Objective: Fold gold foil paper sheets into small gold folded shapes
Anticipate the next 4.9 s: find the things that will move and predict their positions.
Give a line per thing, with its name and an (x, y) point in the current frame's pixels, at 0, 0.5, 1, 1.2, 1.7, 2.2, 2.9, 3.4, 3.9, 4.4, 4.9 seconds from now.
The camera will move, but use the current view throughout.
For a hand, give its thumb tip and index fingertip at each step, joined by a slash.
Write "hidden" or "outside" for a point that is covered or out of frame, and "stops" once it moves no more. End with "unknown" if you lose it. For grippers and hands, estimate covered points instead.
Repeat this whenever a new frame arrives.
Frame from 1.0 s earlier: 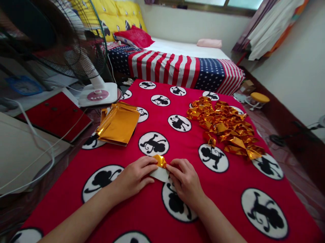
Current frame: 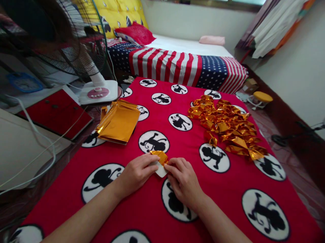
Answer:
left hand: (154, 170)/(159, 168) (156, 168)/(159, 168) (156, 168)/(159, 169) (157, 168)/(159, 170) (157, 168)/(159, 171) (158, 166)/(158, 169) stops
right hand: (170, 174)/(164, 168) (166, 173)/(164, 170) (166, 171)/(165, 171) (165, 171)/(166, 172) (165, 170)/(166, 171) (166, 170)/(167, 173) (167, 175)/(168, 173) (169, 175)/(170, 174) (171, 168)/(167, 169) (169, 167)/(165, 167) (170, 167)/(165, 167)

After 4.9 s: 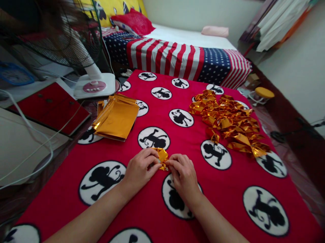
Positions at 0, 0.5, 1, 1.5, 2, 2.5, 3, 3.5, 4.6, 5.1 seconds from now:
left hand: (159, 163)/(158, 165) (161, 163)/(164, 163) (160, 163)/(164, 162) (159, 163)/(165, 163) (159, 163)/(165, 163) (151, 149)/(159, 151) (150, 166)/(162, 161) (152, 169)/(160, 166) (153, 169)/(160, 165) (154, 166)/(160, 165)
right hand: (170, 165)/(165, 164) (171, 165)/(165, 165) (167, 167)/(165, 165) (171, 172)/(166, 166) (167, 173)/(164, 168) (164, 168)/(163, 170) (173, 167)/(171, 167) stops

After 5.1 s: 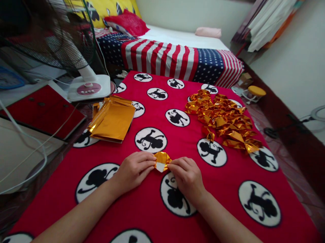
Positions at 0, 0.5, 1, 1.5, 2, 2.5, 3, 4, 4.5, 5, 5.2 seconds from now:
left hand: (152, 167)/(157, 165) (154, 158)/(154, 161) (156, 153)/(155, 156) (157, 158)/(153, 157) (157, 159)/(156, 155) (158, 158)/(156, 159) (159, 158)/(156, 159) (158, 156)/(153, 160) (162, 159)/(163, 159) (162, 161)/(163, 162) (162, 163)/(163, 163)
right hand: (172, 168)/(167, 167) (171, 161)/(170, 165) (172, 160)/(171, 158) (172, 160)/(170, 158) (172, 160)/(171, 161) (173, 160)/(171, 164) (173, 161)/(172, 163) (171, 158)/(171, 163) (167, 161)/(167, 165) (167, 161)/(164, 166) (166, 162)/(164, 167)

